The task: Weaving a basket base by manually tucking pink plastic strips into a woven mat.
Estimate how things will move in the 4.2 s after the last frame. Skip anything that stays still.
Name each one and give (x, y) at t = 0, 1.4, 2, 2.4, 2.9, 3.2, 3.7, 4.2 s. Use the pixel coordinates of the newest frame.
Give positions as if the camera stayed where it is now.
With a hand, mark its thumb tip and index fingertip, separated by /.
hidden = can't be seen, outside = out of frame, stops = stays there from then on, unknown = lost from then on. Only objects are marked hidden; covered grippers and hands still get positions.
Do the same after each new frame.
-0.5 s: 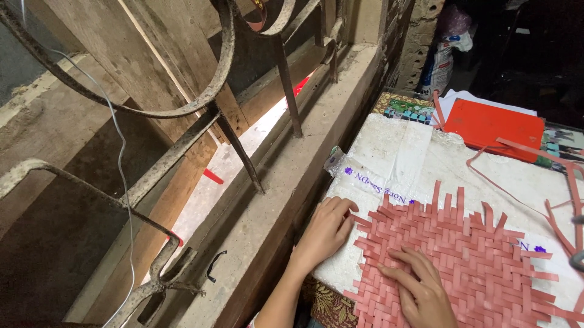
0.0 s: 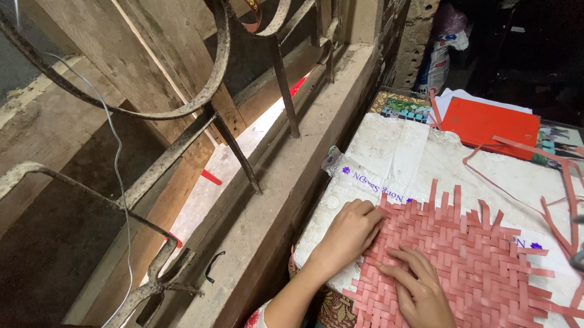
left hand: (377, 225)/(385, 217) (374, 239)/(390, 222) (384, 232)/(384, 219) (390, 230)/(384, 224) (385, 230)/(384, 224) (390, 229)/(381, 232) (388, 227)/(380, 225) (391, 231)/(384, 220)

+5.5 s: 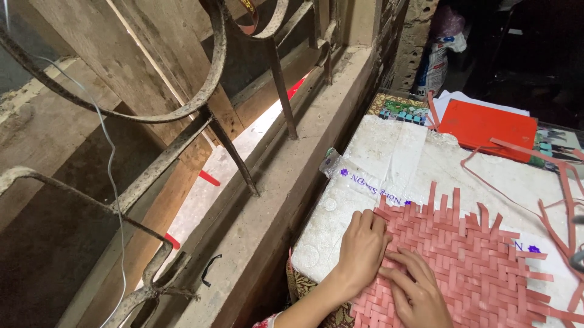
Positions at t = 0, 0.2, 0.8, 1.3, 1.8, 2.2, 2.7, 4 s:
left hand: (389, 235)/(381, 228) (384, 234)/(381, 224) (384, 233)/(383, 241) (388, 235)/(385, 231) (385, 234)/(385, 239) (391, 233)/(388, 236) (390, 233)/(392, 237) (360, 234)/(369, 220)

